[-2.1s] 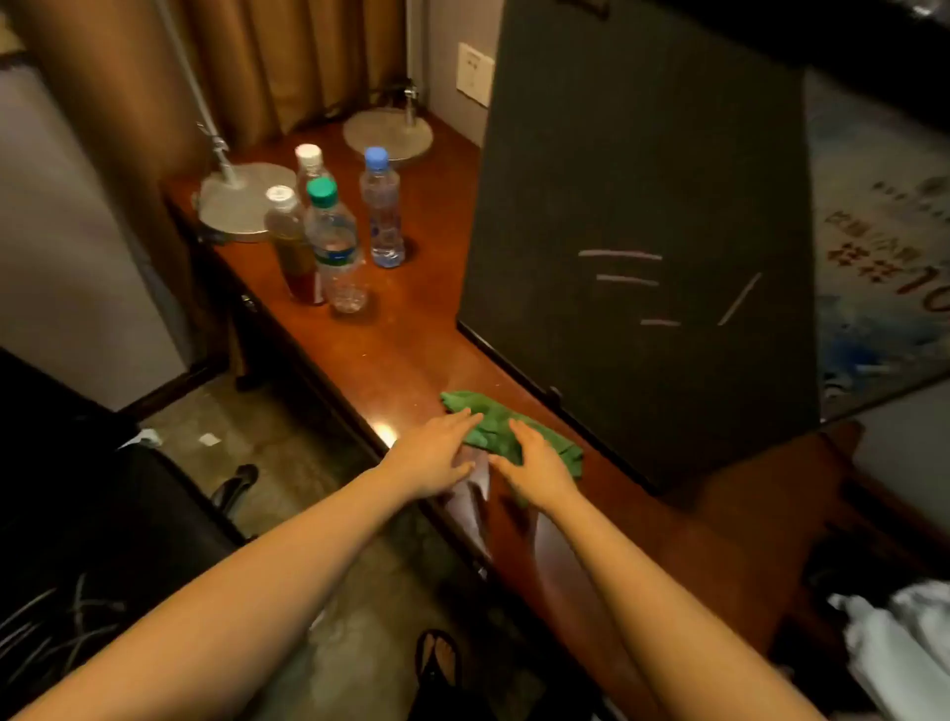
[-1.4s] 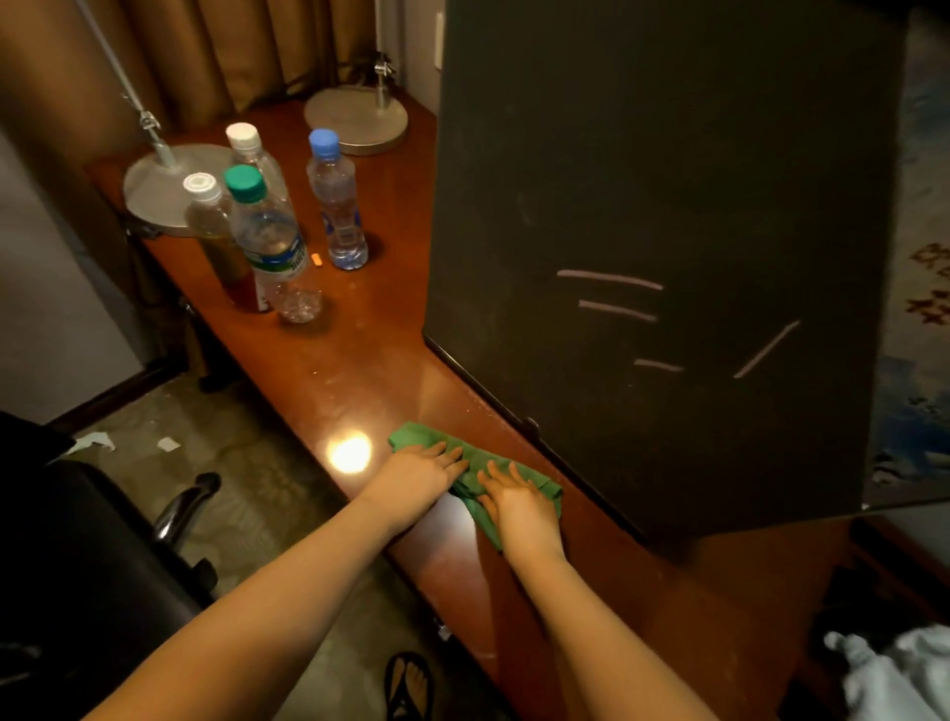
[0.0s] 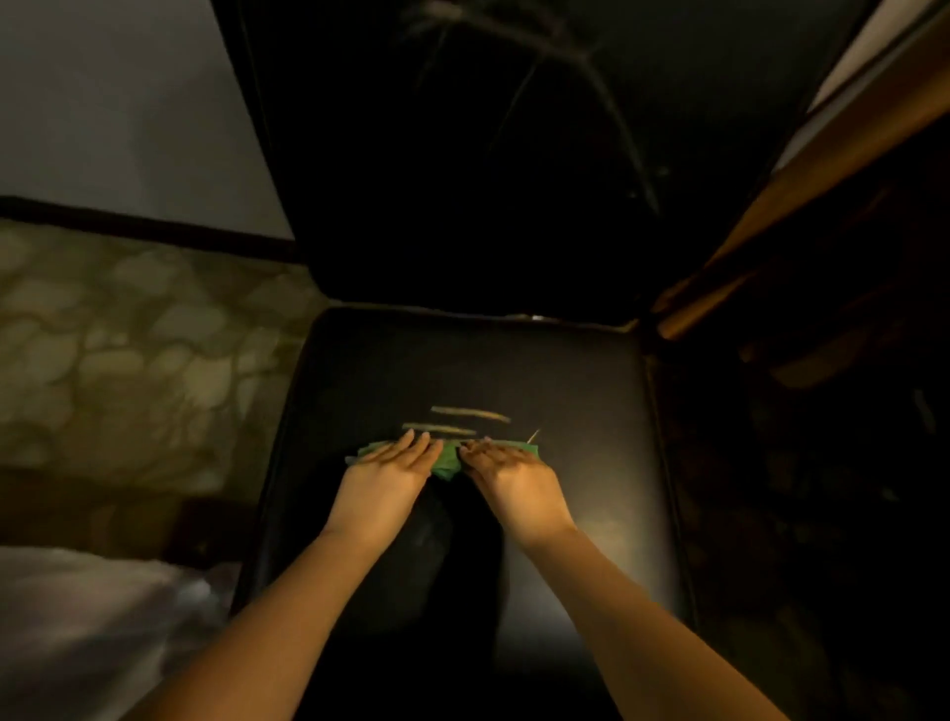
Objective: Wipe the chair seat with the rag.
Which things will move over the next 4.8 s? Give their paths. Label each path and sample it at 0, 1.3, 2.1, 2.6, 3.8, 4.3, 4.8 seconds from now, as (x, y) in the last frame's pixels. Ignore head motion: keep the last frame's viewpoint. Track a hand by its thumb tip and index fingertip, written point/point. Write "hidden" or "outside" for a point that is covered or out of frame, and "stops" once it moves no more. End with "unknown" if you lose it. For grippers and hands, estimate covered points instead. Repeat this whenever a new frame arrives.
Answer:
green rag: (447, 456) (461, 404) (486, 427) (491, 524) (452, 390) (457, 515) (466, 516)
left hand: (410, 492)/(432, 455) (433, 423)/(451, 400) (477, 448)/(474, 410) (476, 554)/(475, 511) (446, 416)/(441, 379) (438, 512)/(431, 483) (418, 521)/(422, 503)
right hand: (470, 506)/(462, 471) (488, 435)/(461, 402) (490, 447)/(488, 408) (495, 543)/(490, 501) (453, 410)/(451, 377) (478, 517)/(472, 475) (510, 479)/(518, 481)

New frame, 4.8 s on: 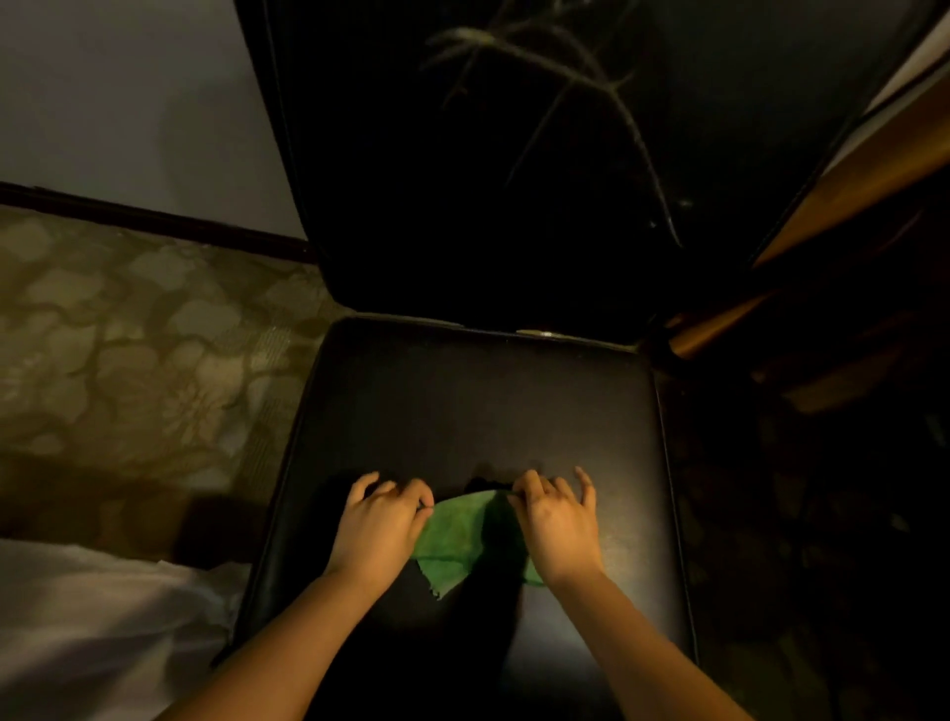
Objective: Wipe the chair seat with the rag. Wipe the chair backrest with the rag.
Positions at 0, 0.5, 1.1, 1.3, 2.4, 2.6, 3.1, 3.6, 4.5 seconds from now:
green rag: (472, 535) (515, 217) outside outside (507, 128) (508, 129) (509, 77) (570, 233) (668, 167)
left hand: (424, 537)/(429, 521) (456, 213)/(446, 140) outside outside (501, 188)/(491, 102) (496, 180)/(493, 100) (504, 143)/(494, 42) (548, 272)/(556, 209) (625, 195)/(656, 139)
right hand: (518, 499)/(525, 502) (610, 211)/(604, 208) outside outside (515, 175)/(511, 103) (515, 168)/(508, 102) (510, 140)/(512, 49) (569, 265)/(582, 212) (653, 212)/(681, 149)

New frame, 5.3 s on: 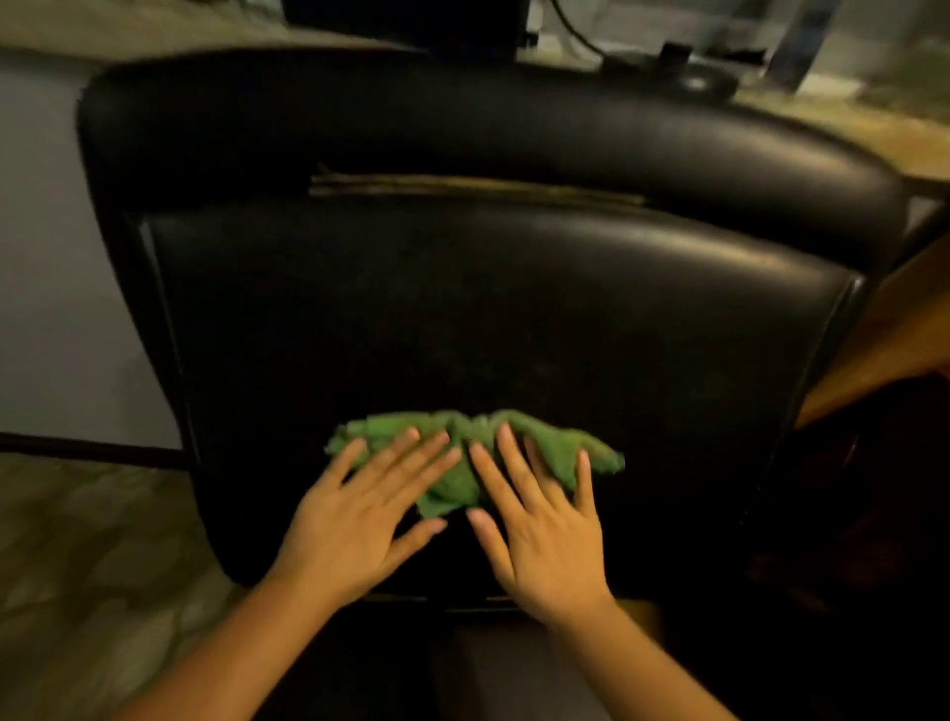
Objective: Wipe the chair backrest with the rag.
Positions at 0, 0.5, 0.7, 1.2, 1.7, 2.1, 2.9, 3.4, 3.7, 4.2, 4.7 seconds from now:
green rag: (472, 455) (447, 436) (448, 434) (334, 226) (497, 215) (418, 238) (607, 245) (282, 229) (444, 233) (335, 222) (395, 227)
left hand: (441, 506)/(453, 432) (439, 497)/(434, 409) (417, 489)/(426, 393) (244, 30)/outside (268, 56)/(250, 7) (215, 50)/outside (207, 34)/(242, 11) (206, 41)/(233, 26) (170, 10)/(247, 24) (198, 43)/(228, 26) (234, 39)/(290, 27)
right hand: (474, 495)/(475, 429) (447, 477)/(457, 408) (435, 480)/(451, 399) (248, 252)/(298, 216) (471, 188)/(513, 214) (448, 247)/(451, 214) (653, 228)/(637, 218) (240, 182)/(269, 196) (496, 224)/(485, 206) (331, 177)/(345, 189) (420, 192)/(425, 187)

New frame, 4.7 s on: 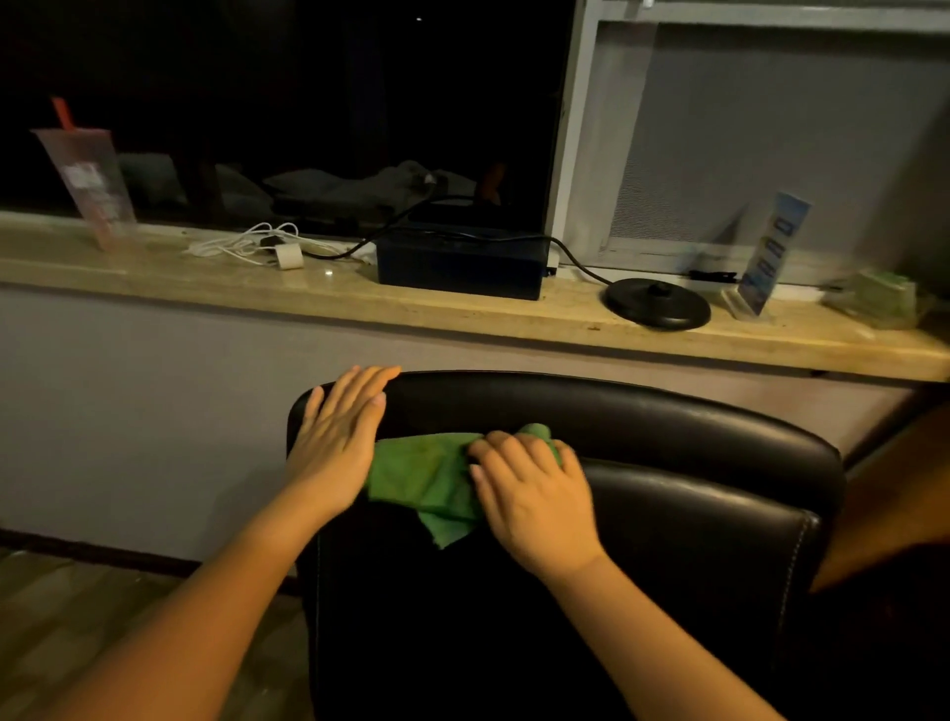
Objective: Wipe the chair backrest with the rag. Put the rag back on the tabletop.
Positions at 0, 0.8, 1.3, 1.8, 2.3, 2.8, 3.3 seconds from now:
green rag: (457, 479) (515, 598) (554, 517) (513, 639) (634, 541) hidden hidden
left hand: (374, 395)/(398, 357) (395, 401)/(405, 357) (394, 404)/(407, 357) (398, 400)/(403, 356) (478, 452)/(464, 380) unknown
right hand: (474, 461)/(476, 444) (468, 638)/(465, 575) (512, 549)/(505, 497) (522, 667)/(473, 637) (614, 592)/(581, 527) unknown

